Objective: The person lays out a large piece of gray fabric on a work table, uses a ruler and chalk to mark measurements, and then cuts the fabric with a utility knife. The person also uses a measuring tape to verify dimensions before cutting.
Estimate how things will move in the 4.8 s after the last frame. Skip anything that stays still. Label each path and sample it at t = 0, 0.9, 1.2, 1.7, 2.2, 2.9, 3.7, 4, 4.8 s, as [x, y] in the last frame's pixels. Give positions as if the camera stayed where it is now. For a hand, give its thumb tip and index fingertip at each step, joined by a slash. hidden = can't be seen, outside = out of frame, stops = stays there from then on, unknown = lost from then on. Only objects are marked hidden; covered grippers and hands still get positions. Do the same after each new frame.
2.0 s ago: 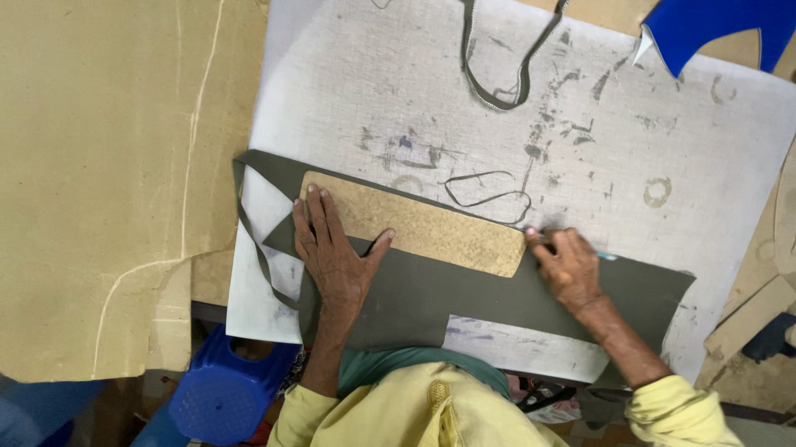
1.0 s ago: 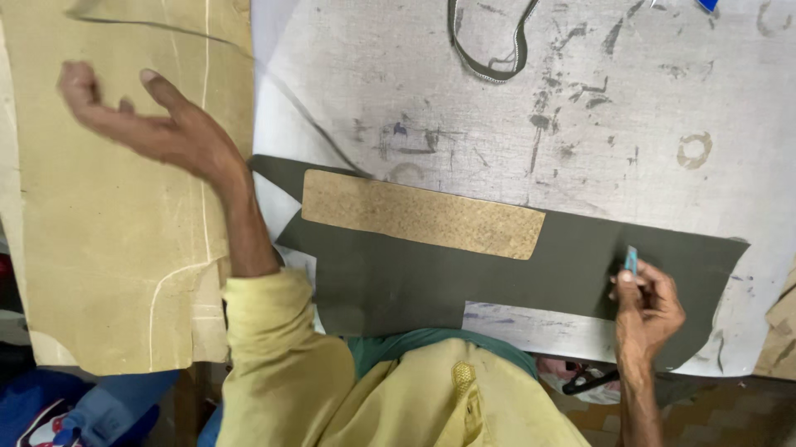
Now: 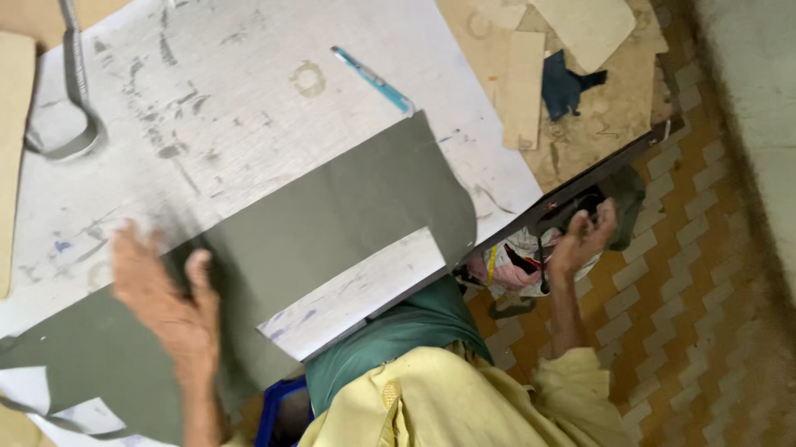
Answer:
yellow measuring tape: [493, 263] [526, 302] [584, 337] [545, 318] [475, 287] [493, 234] [447, 168] [446, 169] [454, 164]
left hand: [197, 256]/[147, 238] [514, 348]/[502, 291] [438, 392]/[435, 369] [443, 365]/[440, 365] [504, 311]/[491, 304] [488, 236]/[470, 233] [426, 105]/[414, 77] [425, 105]/[413, 82] [452, 136]/[430, 98]
right hand: [582, 205]/[598, 196] [542, 291]/[524, 288] [698, 277]/[670, 298] [667, 261]/[651, 259] [506, 273]/[485, 257] [492, 241]/[489, 243] [470, 219]/[461, 211] [463, 222]/[455, 215] [493, 186]/[493, 176]

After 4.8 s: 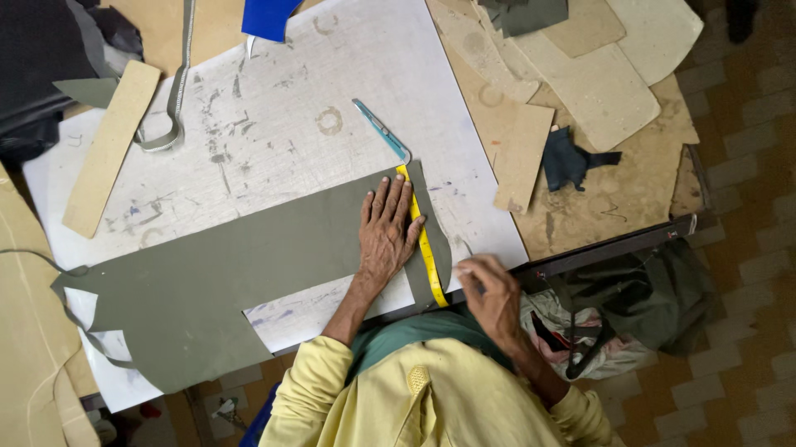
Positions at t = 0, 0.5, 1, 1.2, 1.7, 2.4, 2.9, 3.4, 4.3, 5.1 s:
yellow measuring tape: [424, 242] [424, 243] [419, 240] [415, 243] [413, 240] [412, 238] [409, 238] [392, 242] [228, 296] [223, 292]
short cardboard pattern piece: [524, 158] [524, 153] [609, 118] [609, 114] [590, 138] stops
small white chalk piece: hidden hidden [550, 128] [550, 128] [553, 130] [430, 223] [413, 232] [416, 290] [279, 323] [238, 284]
left hand: [423, 217]/[407, 182] [422, 215]/[409, 192] [416, 216]/[404, 194] [410, 218]/[402, 196] [427, 247]/[400, 197] [424, 247]/[397, 196] [422, 247]/[396, 197] [403, 248]/[381, 198] [242, 301]/[218, 249] [238, 306]/[214, 248]
right hand: [462, 270]/[465, 260] [520, 186]/[542, 168] [608, 162]/[625, 146] [578, 149]/[582, 132] [543, 132]/[562, 125] [438, 225]/[433, 211] [422, 235]/[412, 224] [416, 291]/[415, 287] [282, 326]/[281, 318] [244, 287]/[240, 275]

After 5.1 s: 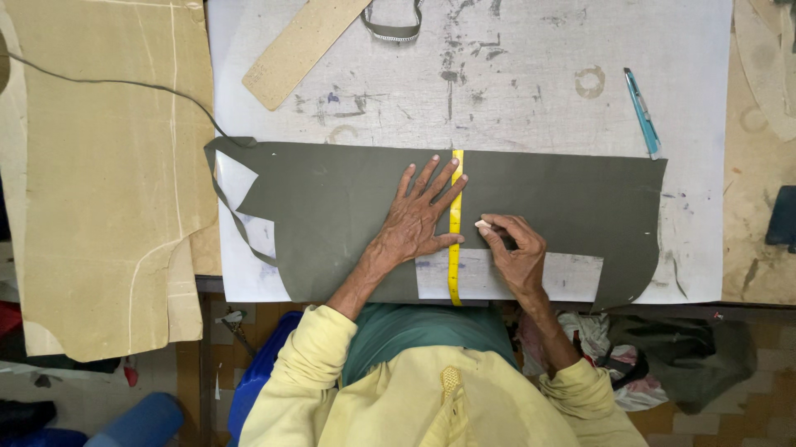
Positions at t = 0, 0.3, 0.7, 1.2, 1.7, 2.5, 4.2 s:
yellow measuring tape: [455, 227] [453, 228] [450, 228] [431, 232] hidden hidden [694, 409]
small white chalk piece: [483, 225] [462, 223] [459, 221] [516, 246] [424, 257] [726, 369] hidden
left hand: [466, 245]/[464, 179] [462, 248]/[462, 179] [459, 248]/[459, 179] [424, 243]/[417, 178] [402, 251]/[396, 209] [428, 252]/[430, 227] [539, 380]/[526, 370]
right hand: [483, 230]/[484, 216] [467, 231]/[464, 217] [468, 233]/[462, 218] [517, 251]/[524, 238] [428, 258]/[432, 253] [768, 360]/[770, 349] outside

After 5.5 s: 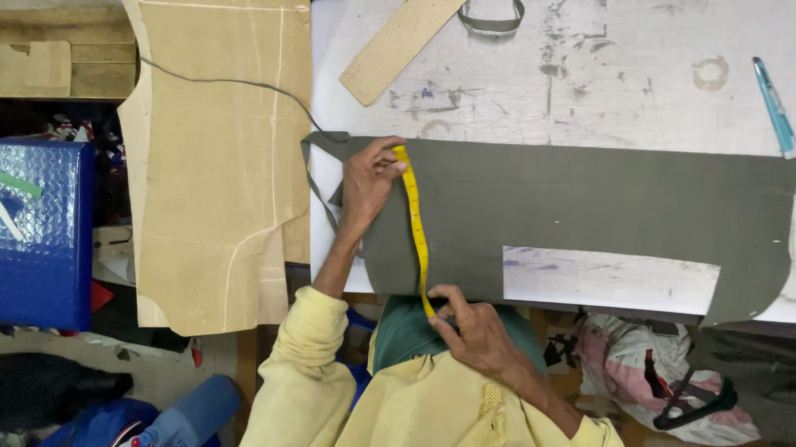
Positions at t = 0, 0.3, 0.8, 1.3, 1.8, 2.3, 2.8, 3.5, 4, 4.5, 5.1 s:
yellow measuring tape: [418, 233] [422, 230] [424, 230] [435, 223] [434, 222] [433, 221] [444, 205] [547, 318] [783, 299] [695, 170] [662, 165]
small white chalk piece: hidden hidden hidden [499, 258] [438, 214] [458, 219] hidden hidden hidden hidden hidden
left hand: [406, 168]/[404, 146] [424, 172]/[415, 140] [429, 185]/[428, 168] [445, 242]/[436, 169] [440, 249]/[434, 168] [441, 247]/[436, 167] [449, 232]/[452, 175] [526, 311]/[528, 312] [580, 267]/[582, 264] [529, 166]/[526, 157] [472, 157]/[471, 149]
right hand: [435, 322]/[436, 295] [418, 325]/[417, 319] [421, 325]/[423, 317] [494, 260]/[495, 253] [450, 223]/[440, 209] [464, 230]/[457, 214] [440, 271]/[453, 269] [597, 316]/[588, 304] outside outside outside

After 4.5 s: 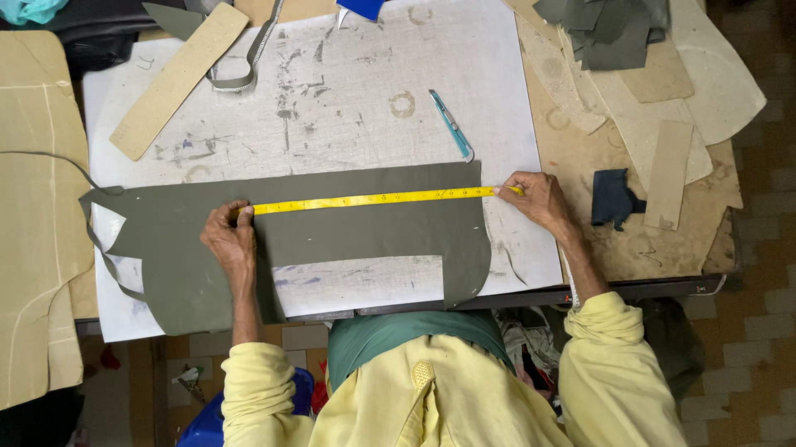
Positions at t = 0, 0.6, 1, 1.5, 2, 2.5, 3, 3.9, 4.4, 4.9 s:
yellow measuring tape: [373, 199] [351, 195] [340, 196] [335, 198] [314, 207] [304, 206] [195, 245] [166, 243] [237, 228] [472, 178]
small white chalk piece: hidden hidden hidden hidden hidden hidden [332, 143] [340, 181] [346, 204] [515, 226]
left hand: [246, 211]/[243, 204] [204, 209]/[199, 202] [185, 214]/[179, 207] [182, 214]/[173, 211] [183, 216]/[157, 208] [189, 210]/[167, 212] [212, 222]/[176, 223] [209, 226]/[174, 226] [229, 228]/[225, 214] [278, 217]/[279, 202]
right hand: [497, 193]/[506, 196] [496, 192]/[503, 193] [498, 186]/[502, 183] [497, 189]/[501, 186] [499, 189]/[510, 180] [512, 182]/[528, 179] [329, 152]/[334, 141] [161, 205]/[139, 215] [351, 205]/[346, 195] [516, 239]/[523, 230]

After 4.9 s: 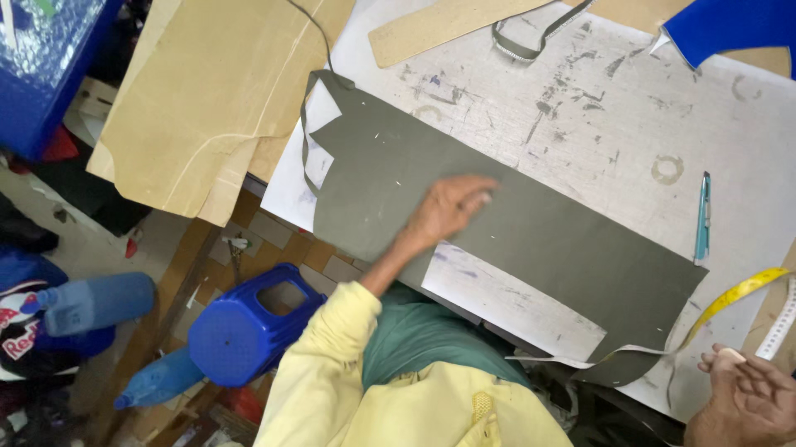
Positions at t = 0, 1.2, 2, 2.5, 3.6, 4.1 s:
long cardboard ruler strip: [458, 20] [373, 77] [324, 151] [324, 151] [317, 145] [315, 211]
yellow measuring tape: [740, 292] [471, 284] stops
small white chalk piece: [730, 355] [382, 316] [361, 195] [354, 143] [337, 204] hidden
left hand: [483, 204]/[492, 190] [361, 69]/[352, 34] [311, 180]/[324, 148] [310, 181]/[326, 147] [306, 169]/[312, 125] [319, 232]/[326, 224]
right hand: [724, 369]/[739, 366] [377, 319]/[390, 310] [359, 200]/[369, 191] [352, 144]/[360, 137] [337, 209]/[345, 199] [385, 290]/[387, 287]

